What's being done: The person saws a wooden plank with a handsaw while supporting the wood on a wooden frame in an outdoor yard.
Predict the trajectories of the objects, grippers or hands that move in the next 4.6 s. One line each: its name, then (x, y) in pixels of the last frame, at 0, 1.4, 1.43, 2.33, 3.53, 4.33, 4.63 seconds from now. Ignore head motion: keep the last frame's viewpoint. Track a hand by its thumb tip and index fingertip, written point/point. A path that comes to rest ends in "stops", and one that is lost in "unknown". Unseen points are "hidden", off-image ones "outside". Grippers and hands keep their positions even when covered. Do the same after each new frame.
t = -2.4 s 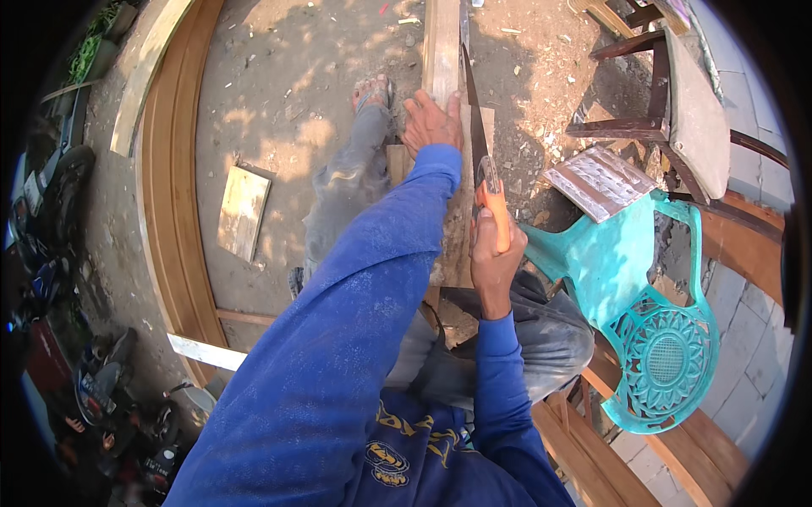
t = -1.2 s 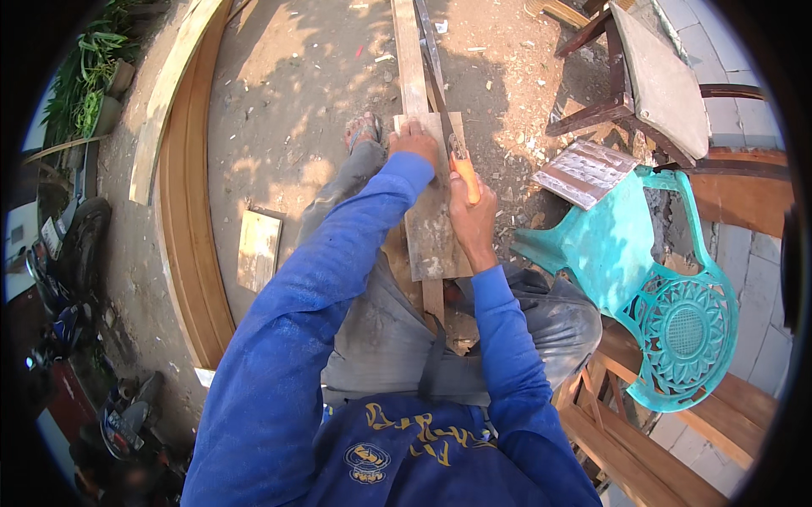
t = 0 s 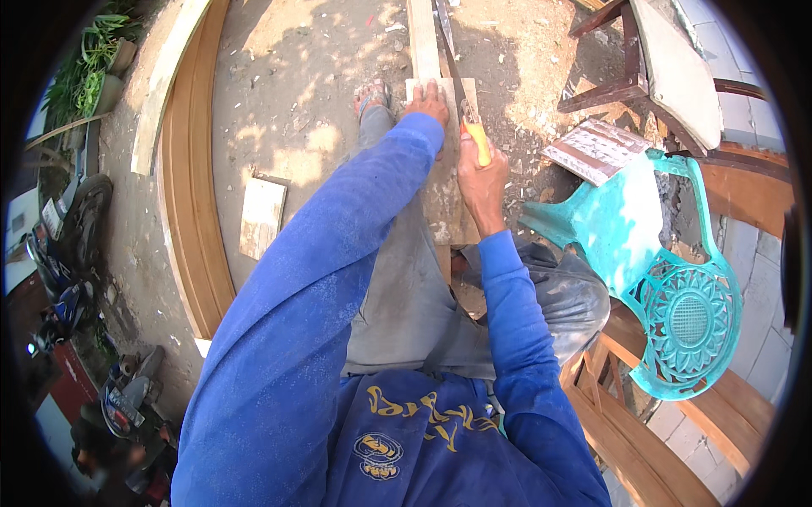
handsaw with orange handle: (464, 106) (463, 144) (473, 168) (464, 127) (465, 116) (476, 209) (474, 99)
left hand: (433, 145)/(439, 92) (426, 138)/(429, 79) (426, 142)/(430, 80) (428, 151)/(440, 80) (427, 152)/(433, 78) (424, 151)/(430, 80) (435, 150)/(442, 76)
right hand: (467, 138)/(464, 147) (468, 189)/(468, 199) (474, 217)/(472, 225) (471, 165)/(471, 179) (466, 149)/(467, 158) (477, 257)/(475, 247) (478, 137)/(474, 148)

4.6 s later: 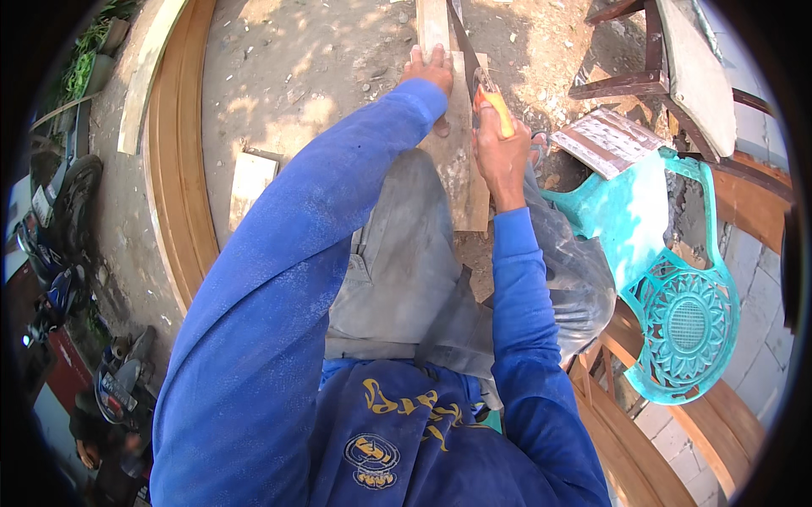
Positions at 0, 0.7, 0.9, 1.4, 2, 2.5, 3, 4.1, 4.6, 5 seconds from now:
handsaw with orange handle: (480, 79) (468, 155) (483, 197) (485, 222) (475, 164) (480, 183) (483, 206) (478, 171) (483, 204) (477, 203)
right hand: (483, 120)/(477, 131) (472, 209)/(472, 210) (481, 247)/(479, 238) (480, 270)/(477, 264) (479, 217)/(477, 212) (480, 237)/(477, 224) (482, 251)/(478, 241) (482, 224)/(478, 214) (478, 250)/(476, 238) (476, 253)/(474, 236)

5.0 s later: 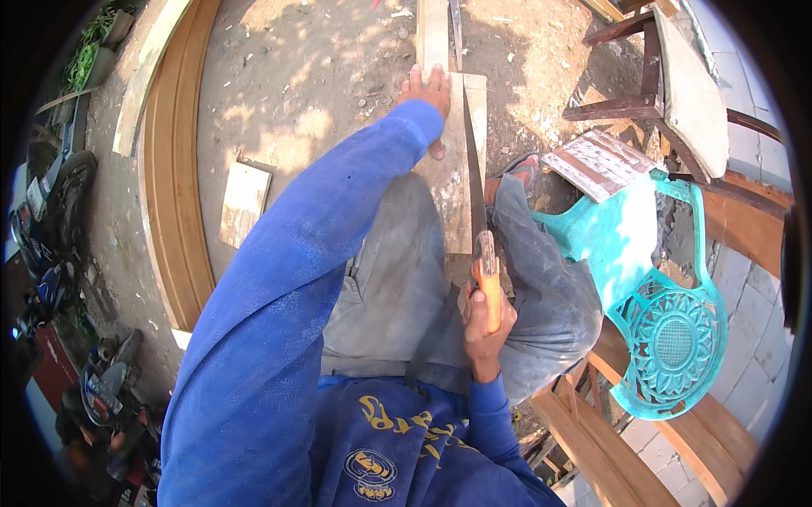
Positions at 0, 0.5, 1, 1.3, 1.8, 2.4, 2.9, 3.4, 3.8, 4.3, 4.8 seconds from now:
handsaw with orange handle: (482, 228) (483, 203) (480, 169) (490, 145) (494, 163) (485, 110) (473, 100) (478, 101) (483, 115) (491, 110) (496, 111)
right hand: (479, 277)/(477, 260) (481, 256)/(479, 243) (479, 224)/(477, 226) (490, 203)/(487, 210) (485, 227)/(486, 233) (470, 138)/(470, 150) (458, 128)/(460, 140) (470, 131)/(471, 143) (484, 163)/(484, 173) (492, 158)/(493, 170) (492, 160)/(492, 173)

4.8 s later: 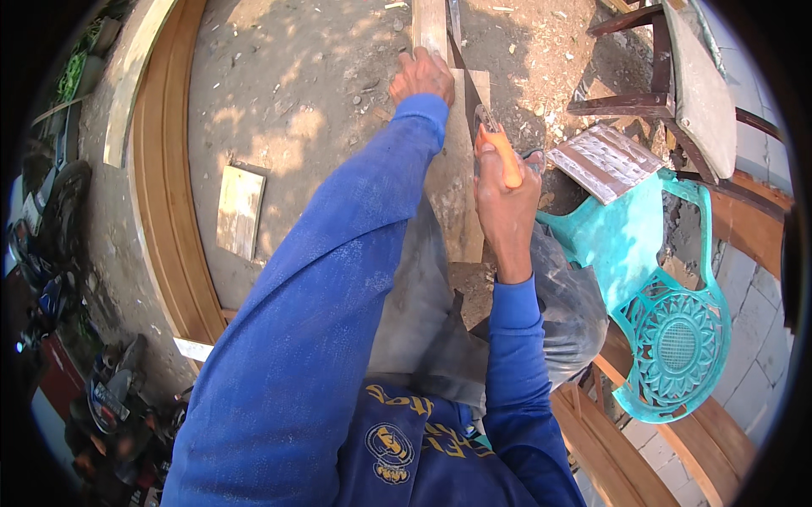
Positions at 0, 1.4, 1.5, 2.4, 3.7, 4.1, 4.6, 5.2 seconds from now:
handsaw with orange handle: (481, 112) (486, 271) (483, 213) (479, 223) (480, 228) (480, 278) (483, 259) (480, 280)
right hand: (479, 166)/(480, 180) (485, 339)/(488, 313) (486, 267)/(485, 259) (482, 282)/(478, 270) (486, 295)/(482, 274) (482, 346)/(483, 314) (481, 323)/(479, 304) (478, 345)/(481, 314)

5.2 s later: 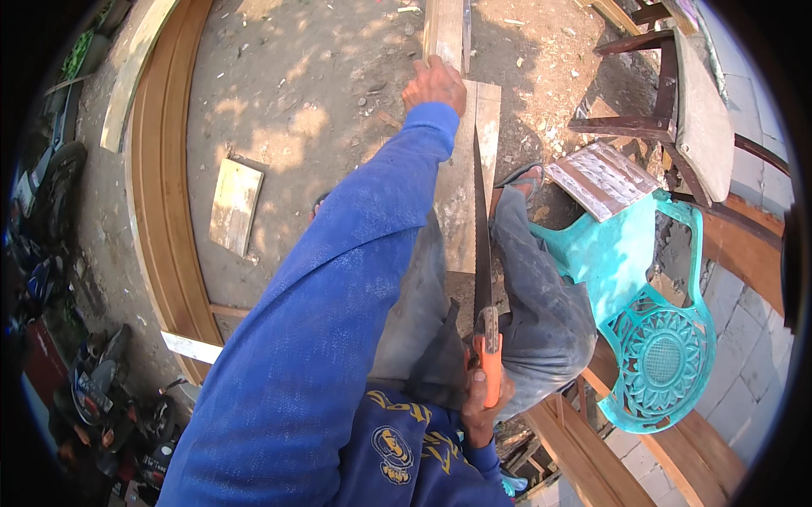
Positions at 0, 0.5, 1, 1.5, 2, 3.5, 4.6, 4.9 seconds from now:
handsaw with orange handle: (486, 292) (485, 275) (485, 246) (482, 197) (487, 217) (498, 168) (499, 157) (492, 301)
right hand: (480, 354)/(483, 325) (482, 334)/(479, 313) (481, 303)/(478, 288) (479, 260)/(478, 247) (487, 287)/(483, 275) (492, 244)/(488, 236) (494, 218)/(488, 217) (491, 368)/(487, 343)

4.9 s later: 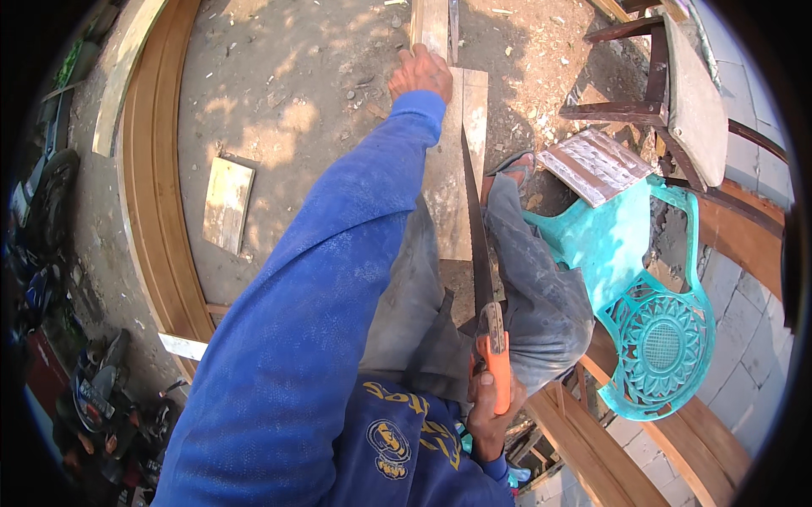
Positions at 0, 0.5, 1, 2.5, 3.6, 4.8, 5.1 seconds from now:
handsaw with orange handle: (487, 289) (486, 262) (485, 210) (488, 169) (484, 174) (482, 164) (483, 287)
right hand: (487, 357)/(483, 332) (485, 325)/(480, 309) (485, 267)/(481, 255) (485, 236)/(479, 236) (487, 246)/(479, 242) (484, 232)/(479, 225) (483, 344)/(481, 316)

